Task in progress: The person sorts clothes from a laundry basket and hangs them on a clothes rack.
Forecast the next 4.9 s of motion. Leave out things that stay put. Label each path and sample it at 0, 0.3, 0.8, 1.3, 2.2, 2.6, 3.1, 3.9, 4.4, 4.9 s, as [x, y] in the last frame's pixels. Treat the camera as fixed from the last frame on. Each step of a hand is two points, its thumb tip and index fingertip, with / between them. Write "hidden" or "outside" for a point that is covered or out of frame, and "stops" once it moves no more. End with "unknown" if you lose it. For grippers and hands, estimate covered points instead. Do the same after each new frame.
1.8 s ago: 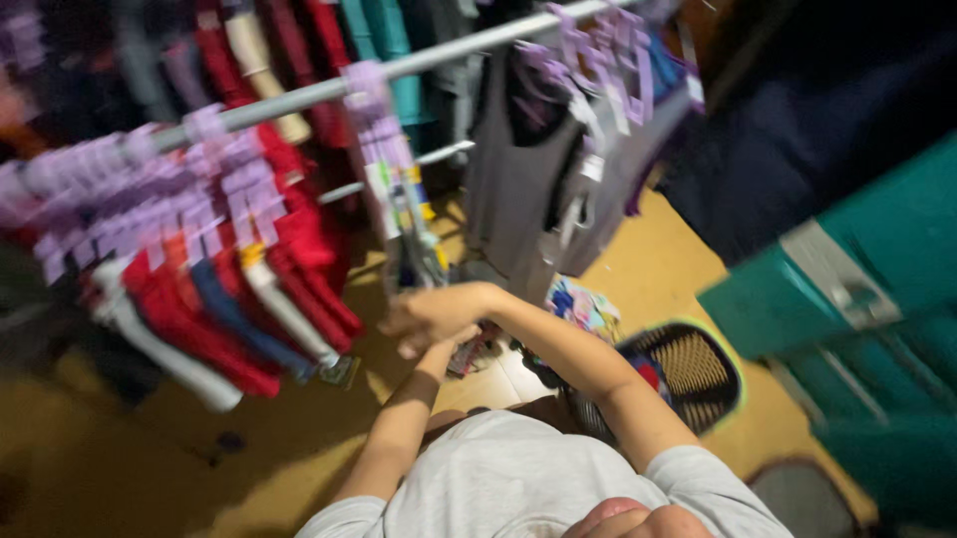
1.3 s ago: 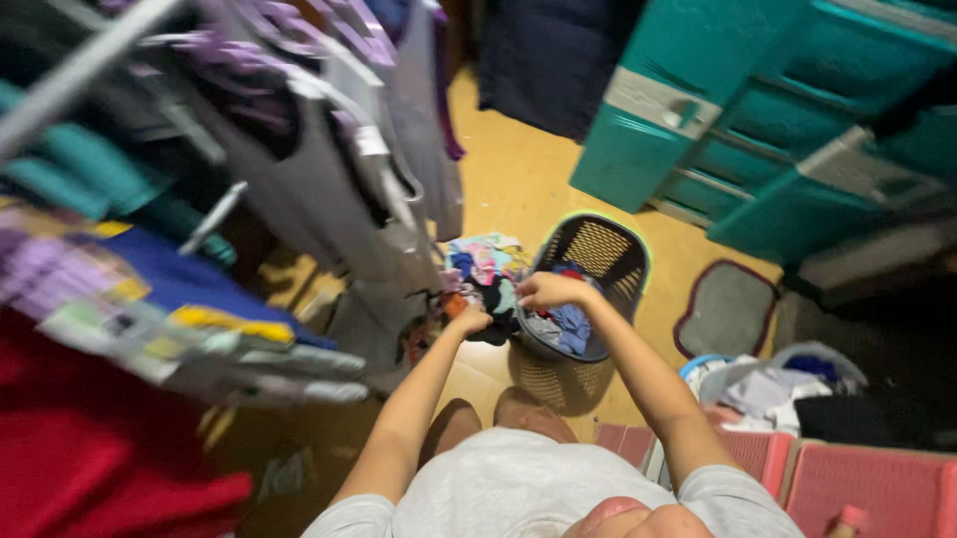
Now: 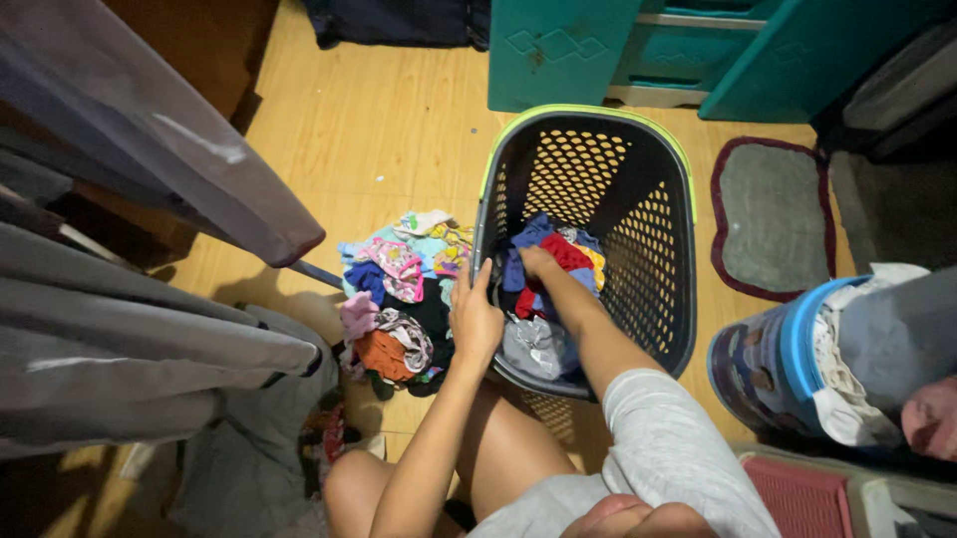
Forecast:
black laundry basket with green handle: [586, 247] [590, 252] [594, 253] [596, 249] [595, 250] [595, 253] [594, 255] [494, 169] stops
black shorts: hidden hidden hidden hidden [571, 201] [600, 175] [607, 192] [580, 152] [322, 195] [215, 181]
small white garment: hidden [536, 260] [532, 257] [520, 279] [551, 198] [572, 212] [503, 196] stops
bunch of red and blue clothes: [550, 266] [566, 335] [498, 249] stops
left hand: [485, 305]/[488, 260] [489, 312]/[491, 267] [488, 312]/[491, 268] [488, 308]/[496, 268] [493, 310]/[500, 270] [493, 313]/[499, 270] [493, 315]/[497, 272] [503, 196]/[511, 178] [327, 63]/[325, 69] [160, 91]/[129, 82]
right hand: [528, 277]/[515, 254] [542, 346]/[525, 333] [542, 260]/[544, 242] [521, 295]/[523, 282] [585, 190]/[595, 159] [592, 186]/[634, 149] [641, 125]/[643, 138] [641, 22]/[611, 46] outside outside

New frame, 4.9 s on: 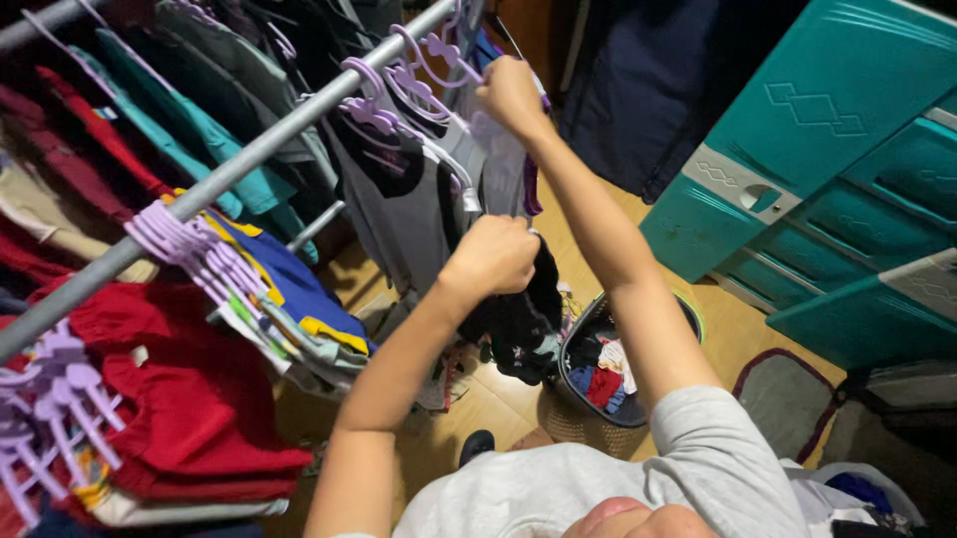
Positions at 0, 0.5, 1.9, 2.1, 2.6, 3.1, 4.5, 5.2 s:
black shorts: [520, 306] [495, 247] [468, 258] [473, 254] [539, 270] [526, 293] [448, 261] [495, 360]
purple plastic hanger: [446, 52] [665, 131] [764, 192] [724, 198] [648, 218] [637, 221] [430, 172] [444, 259]
left hand: [526, 264]/[517, 255] [491, 204]/[494, 205] [475, 207]/[464, 188] [497, 219]/[486, 201] [547, 206]/[534, 194] [525, 238]/[534, 209] [410, 264]/[393, 245] [281, 352]/[233, 337]
right hand: [483, 93]/[486, 86] [647, 202]/[639, 215] [727, 268]/[712, 271] [662, 265]/[650, 271] [603, 281]/[593, 284] [651, 293]/[638, 293] [500, 209]/[496, 217] [556, 292]/[533, 299]

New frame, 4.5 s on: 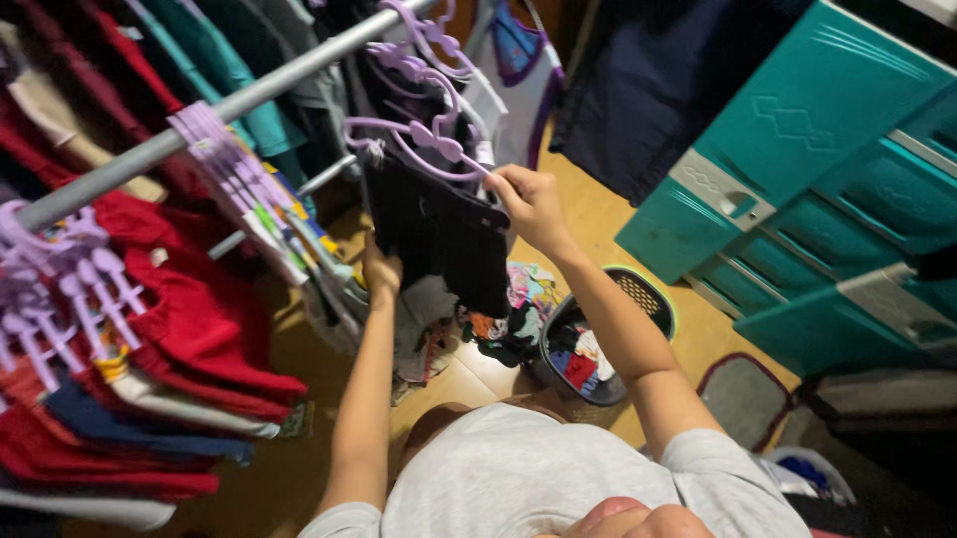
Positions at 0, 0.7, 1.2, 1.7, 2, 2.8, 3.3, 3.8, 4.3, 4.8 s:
black shorts: [437, 232] [480, 310] [340, 362] [268, 298] [265, 274] hidden hidden hidden hidden hidden
purple plastic hanger: [431, 139] [441, 212] [269, 274] [182, 207] [183, 224] hidden hidden hidden hidden hidden
bundle of orange and pink clothes: [493, 321] [493, 321] [493, 321] [493, 321] [493, 321] [493, 321] [497, 329] [500, 331] [511, 324] [570, 309]
left hand: [398, 236]/[382, 217] [278, 291]/[234, 272] [264, 314]/[247, 292] [266, 324]/[269, 307] [385, 341]/[396, 332] [472, 346]/[464, 341] [477, 362]/[472, 345] [478, 364]/[469, 345] [484, 360]/[473, 342] [503, 352]/[484, 328]
right hand: [493, 179]/[487, 188] [541, 246]/[519, 254] [366, 303]/[343, 311] [219, 270]/[210, 253] [265, 335]/[248, 303] [489, 355]/[500, 342] [489, 314]/[504, 286] [498, 334]/[494, 326] [517, 323]/[518, 312] [583, 301]/[603, 297]

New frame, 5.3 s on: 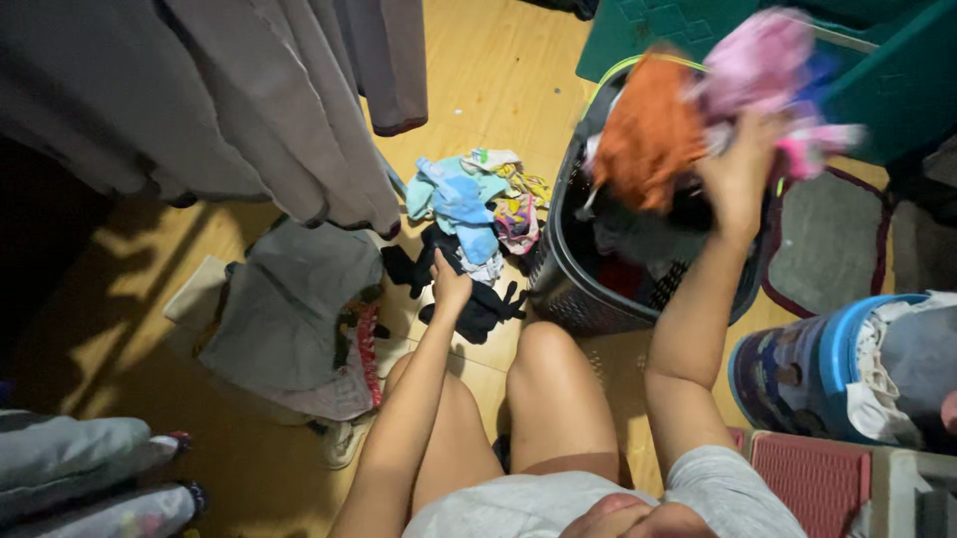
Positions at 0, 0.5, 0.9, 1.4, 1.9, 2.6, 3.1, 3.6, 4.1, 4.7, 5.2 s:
bundle of orange and pink clothes: [703, 120] [596, 203] [596, 203] [596, 203] [596, 203] [596, 203] [596, 203] [596, 203] [596, 203] hidden hidden
bundle of black and light blue clothes: [471, 284] [471, 284] [449, 275] [442, 263] [461, 187] [595, 222] stops
bundle of mint and patterned clothes: [471, 197] [471, 197] [471, 197] [471, 197] [471, 197] [471, 197] [458, 197] [456, 197] [472, 162] [691, 167] [558, 210]
left hand: [463, 276]/[432, 249] [424, 282]/[400, 252] [411, 294]/[390, 265] [434, 293]/[419, 263] [443, 287]/[432, 262] [469, 288]/[464, 262] [437, 307]/[428, 279] [438, 322]/[429, 296] [461, 315]/[455, 291] [456, 305]/[454, 275] [445, 300]/[443, 268]
right hand: [698, 143]/[742, 114] [459, 291]/[446, 254] [463, 285]/[417, 263] [447, 252]/[431, 242] [478, 197]/[491, 184] [608, 215]/[645, 173] [477, 232]/[475, 195] [486, 213]/[483, 202] [484, 183]/[505, 173] [613, 192]/[674, 159] [437, 313]/[425, 300]

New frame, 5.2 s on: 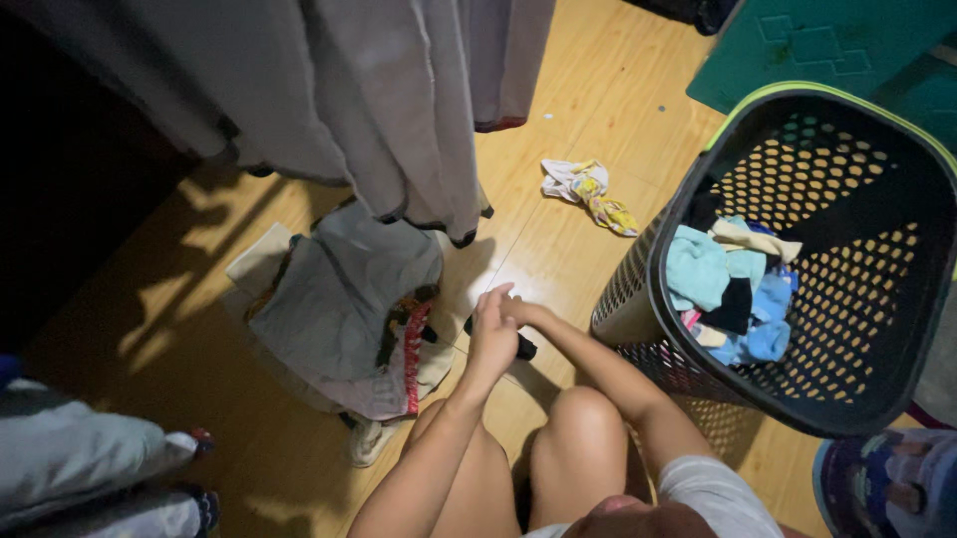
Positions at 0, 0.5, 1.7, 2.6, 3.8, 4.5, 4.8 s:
black laundry basket with green handle: [792, 262] [792, 262] [792, 262] [792, 262] [736, 230] [664, 96] [639, 64]
black sock: [508, 339] [530, 260] [731, 221] stops
white and yellow patterned garment: [588, 194] [588, 194] [578, 190] [751, 281] [712, 97] stops
left hand: [505, 320]/[510, 285] [505, 323]/[513, 297] [447, 381]/[464, 345] [520, 344]/[541, 321] [540, 245]/[532, 227] [620, 146]/[550, 120] [585, 119]/[564, 87]
right hand: [489, 328]/[479, 312] [542, 277]/[542, 278] [540, 216]/[559, 195] [699, 261]/[756, 236] [677, 358]/[673, 339] [662, 191]/[660, 182] [631, 155]/[626, 143]

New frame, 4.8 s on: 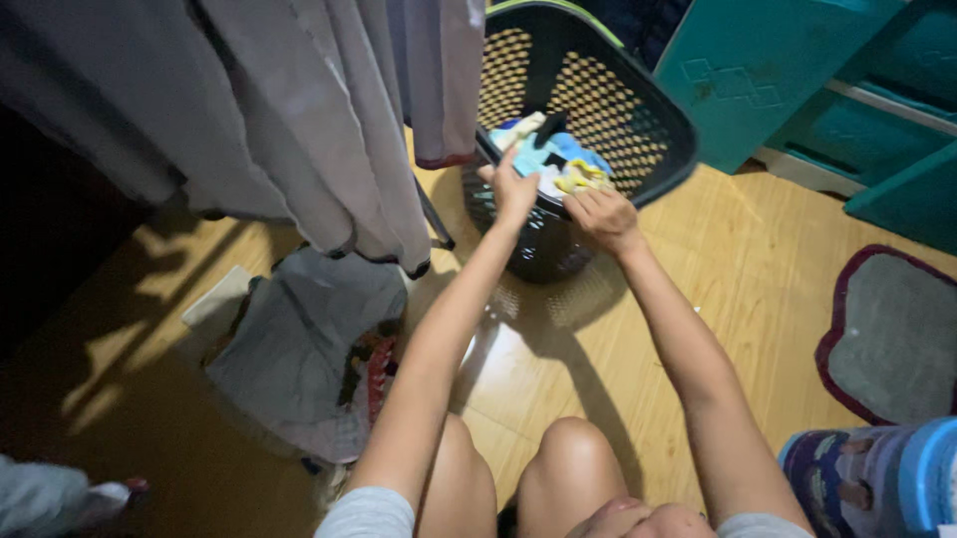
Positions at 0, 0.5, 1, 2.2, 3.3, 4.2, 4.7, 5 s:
black laundry basket with green handle: [576, 127] [513, 107] [491, 64] hidden hidden hidden hidden hidden
left hand: [533, 174]/[512, 145] [467, 125]/[440, 107] [464, 102]/[444, 86] outside unknown
right hand: [574, 212]/[568, 200] [515, 159]/[501, 145] [481, 145]/[480, 101] outside outside unknown

